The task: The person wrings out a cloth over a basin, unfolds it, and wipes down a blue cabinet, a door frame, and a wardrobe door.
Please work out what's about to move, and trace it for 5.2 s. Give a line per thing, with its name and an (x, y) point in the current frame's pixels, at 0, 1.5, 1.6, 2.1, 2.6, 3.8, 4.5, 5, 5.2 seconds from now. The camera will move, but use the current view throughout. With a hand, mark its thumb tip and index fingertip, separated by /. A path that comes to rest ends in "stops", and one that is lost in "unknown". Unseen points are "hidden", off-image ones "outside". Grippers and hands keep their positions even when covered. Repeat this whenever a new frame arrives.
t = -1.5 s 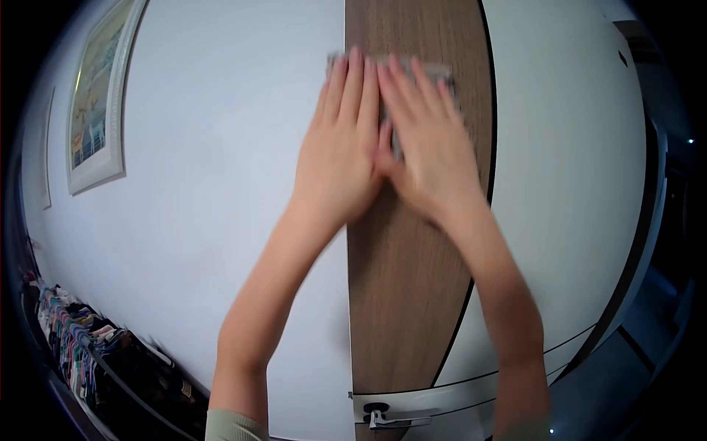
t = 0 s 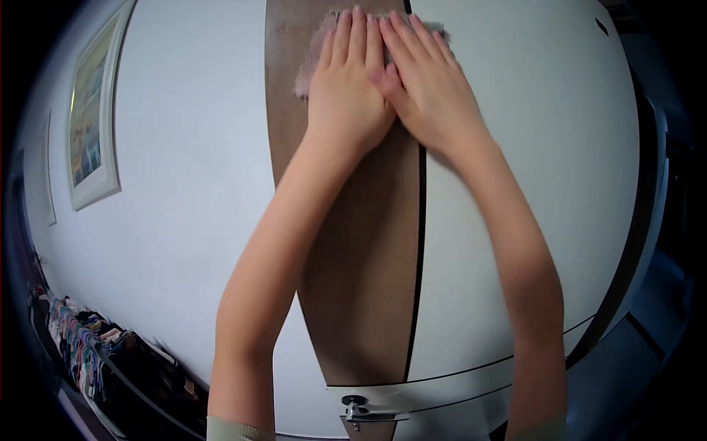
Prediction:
pinkish-gray cleaning cloth: (376, 61) (506, 100) (512, 75) (524, 233) (556, 114) (591, 175) (609, 126) (609, 204) (619, 131)
left hand: (394, 71)/(378, 23) (506, 110)/(498, 62) (519, 87)/(510, 42) (521, 248)/(514, 208) (560, 127)/(553, 83) (593, 193)/(590, 155) (609, 137)/(611, 106) (608, 216)/(608, 186) (620, 142)/(620, 112)
right hand: (367, 89)/(393, 27) (496, 123)/(507, 68) (508, 94)/(518, 48) (516, 273)/(525, 212) (550, 134)/(559, 91) (587, 202)/(592, 159) (609, 140)/(611, 109) (608, 227)/(609, 190) (620, 143)/(622, 114)

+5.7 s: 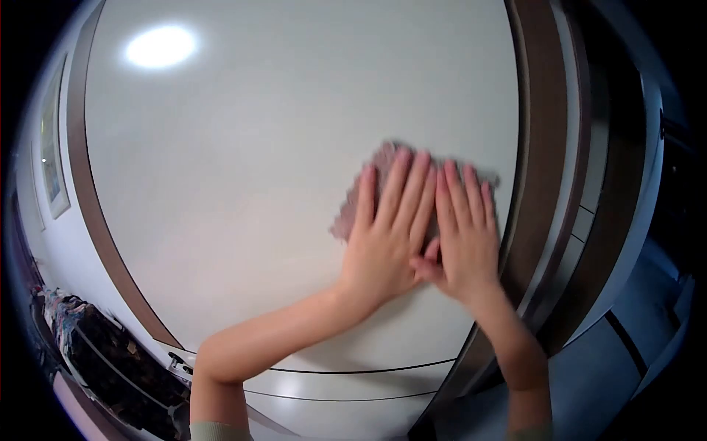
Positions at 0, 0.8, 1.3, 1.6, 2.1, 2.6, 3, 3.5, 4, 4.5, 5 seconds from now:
pinkish-gray cleaning cloth: (418, 204) (466, 138) (469, 82) (462, 232) (409, 100) (358, 282) (263, 156) (273, 293) (172, 203) (168, 240) (136, 239)
left hand: (438, 225)/(426, 160) (499, 179)/(494, 111) (510, 112)/(496, 48) (482, 261)/(491, 204) (448, 136)/(423, 62) (368, 301)/(362, 255) (274, 168)/(246, 117) (284, 305)/(256, 271) (180, 219)/(157, 182) (180, 259)/(161, 222) (146, 250)/(124, 223)
right hand: (407, 245)/(439, 165) (477, 183)/(503, 112) (497, 109)/(507, 54) (458, 278)/(499, 206) (410, 142)/(450, 61) (349, 320)/(371, 256) (248, 203)/(266, 113) (272, 329)/(263, 273) (173, 246)/(163, 184) (172, 278)/(164, 222) (138, 276)/(126, 227)

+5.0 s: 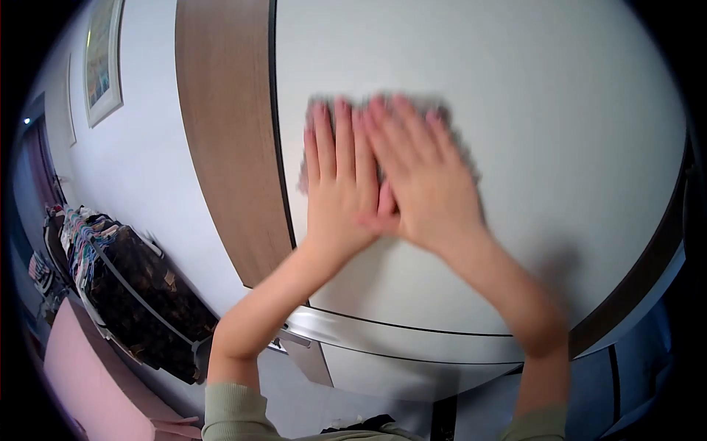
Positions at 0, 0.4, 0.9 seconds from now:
pinkish-gray cleaning cloth: (384, 149) (343, 183) (266, 129)
left hand: (387, 171)/(358, 114) (354, 208)/(331, 152) (275, 150)/(241, 103)
right hand: (357, 214)/(369, 121) (332, 233)/(339, 156) (253, 182)/(248, 107)

